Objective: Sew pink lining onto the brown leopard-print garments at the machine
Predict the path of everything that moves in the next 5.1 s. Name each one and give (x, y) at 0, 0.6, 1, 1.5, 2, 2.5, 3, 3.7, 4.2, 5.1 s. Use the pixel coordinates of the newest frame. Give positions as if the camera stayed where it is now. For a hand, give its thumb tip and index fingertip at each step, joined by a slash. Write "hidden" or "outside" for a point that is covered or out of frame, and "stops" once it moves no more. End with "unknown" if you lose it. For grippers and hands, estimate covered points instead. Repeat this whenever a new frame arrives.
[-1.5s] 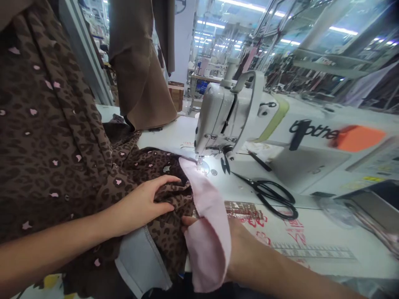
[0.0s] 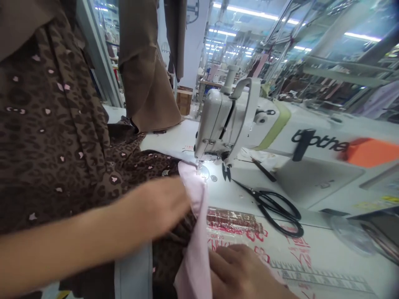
brown leopard-print garment: (87, 170) (101, 164) (101, 151) (93, 159) (93, 158) (104, 171) (111, 172) (118, 171) (117, 169) (122, 172)
pink lining strip: (197, 228) (184, 227) (182, 219) (187, 223) (192, 226) (186, 223) (185, 228) (188, 227) (183, 220) (184, 226)
left hand: (169, 191)/(182, 187) (189, 201)/(192, 201) (189, 169)/(190, 166) (183, 181)/(175, 181) (193, 171)/(187, 158) (180, 208)/(185, 180) (186, 222)/(199, 216) (187, 218)/(203, 215) (184, 209)/(192, 211) (186, 221)/(197, 218)
right hand: (202, 269)/(205, 279) (195, 277)/(192, 269) (188, 271)/(181, 248) (185, 273)/(179, 261) (186, 278)/(177, 256) (191, 287)/(184, 257) (193, 291)/(185, 249) (195, 276)/(184, 265) (191, 272)/(188, 252) (192, 283)/(188, 249)

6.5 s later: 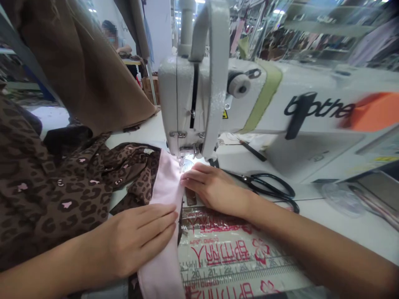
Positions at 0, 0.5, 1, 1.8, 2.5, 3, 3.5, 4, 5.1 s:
brown leopard-print garment: (59, 199) (57, 197) (73, 177) (91, 182) (68, 172) (76, 165) (76, 167) (22, 166) (39, 162)
pink lining strip: (163, 228) (169, 206) (173, 205) (175, 207) (171, 196) (167, 199) (171, 203) (171, 200) (171, 193)
left hand: (155, 240)/(182, 233) (184, 235)/(194, 226) (177, 208)/(184, 205) (173, 220)/(186, 213) (164, 179)/(174, 178) (166, 191)/(176, 189) (176, 199)/(185, 197) (175, 188)/(181, 185) (178, 191)/(188, 185)
right hand: (189, 190)/(183, 186) (190, 197)/(181, 194) (187, 189)/(181, 184) (191, 189)/(182, 189) (185, 217)/(178, 210) (182, 242)/(175, 224) (182, 238)/(179, 224) (185, 227)/(181, 221) (181, 236)/(174, 216)

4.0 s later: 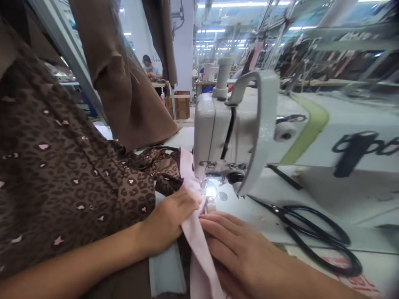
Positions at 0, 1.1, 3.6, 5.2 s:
brown leopard-print garment: (81, 183) (92, 180) (61, 204) (80, 203)
pink lining strip: (195, 226) (194, 218) (161, 283) (186, 263)
left hand: (199, 213)/(204, 209) (203, 217)/(212, 210) (122, 248)/(122, 258) (166, 277)/(198, 266)
right hand: (210, 263)/(205, 254) (205, 273)/(197, 246) unknown

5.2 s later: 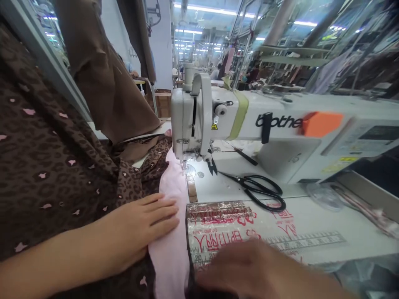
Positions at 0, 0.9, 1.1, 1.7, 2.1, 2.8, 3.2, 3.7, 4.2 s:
brown leopard-print garment: (75, 179) (112, 171) (114, 173) (111, 173) (116, 174) (112, 173) (117, 169) stops
pink lining strip: (171, 220) (174, 203) (173, 200) (175, 189) (177, 199) (175, 199) (175, 194) (170, 199) (175, 195)
left hand: (155, 232)/(180, 220) (171, 215)/(186, 210) (175, 215)/(186, 214) (185, 208)/(194, 205) (179, 210)/(191, 207) (179, 218)/(189, 215) (176, 212)/(187, 210) (172, 228)/(185, 222) (184, 228)/(191, 225)
right hand: (217, 280)/(198, 273) (190, 187)/(182, 186) (189, 189)/(183, 190) (189, 192)/(185, 193) (190, 192)/(186, 191) (190, 187)/(186, 186) (190, 187)/(186, 186) (189, 187)/(184, 185) (190, 191)/(185, 193)

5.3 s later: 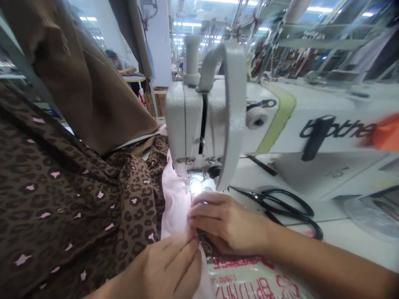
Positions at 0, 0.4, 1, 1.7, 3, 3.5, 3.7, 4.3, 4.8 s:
brown leopard-print garment: (84, 195) (49, 197) (61, 200) (78, 194) outside (34, 198) (22, 198) (24, 219) (54, 181)
pink lining strip: (178, 216) (180, 215) (181, 214) (179, 209) (169, 186) (169, 186) (173, 183) (186, 239) (183, 234)
left hand: (190, 268)/(201, 258) (190, 240)/(194, 239) (190, 236)/(196, 235) (189, 240)/(196, 234) unknown
right hand: (199, 225)/(189, 226) (199, 214)/(185, 213) (201, 215)/(186, 215) (202, 215)/(184, 215) (149, 281)/(163, 281) unknown

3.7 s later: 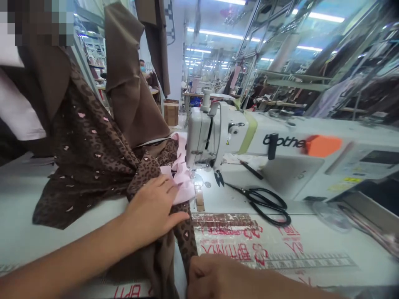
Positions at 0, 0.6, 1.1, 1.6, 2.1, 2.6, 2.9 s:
brown leopard-print garment: (109, 162) (111, 173) (120, 157) (128, 159) (123, 165) (118, 160) (119, 159)
pink lining strip: (180, 179) (188, 224) (185, 222) (176, 226) (182, 223) (179, 212) (185, 219)
left hand: (180, 202)/(174, 198) (176, 213)/(184, 211) (188, 203)/(195, 200) (180, 204)/(194, 202) (184, 207)/(192, 206) (175, 193)/(181, 189) (185, 208)/(189, 206)

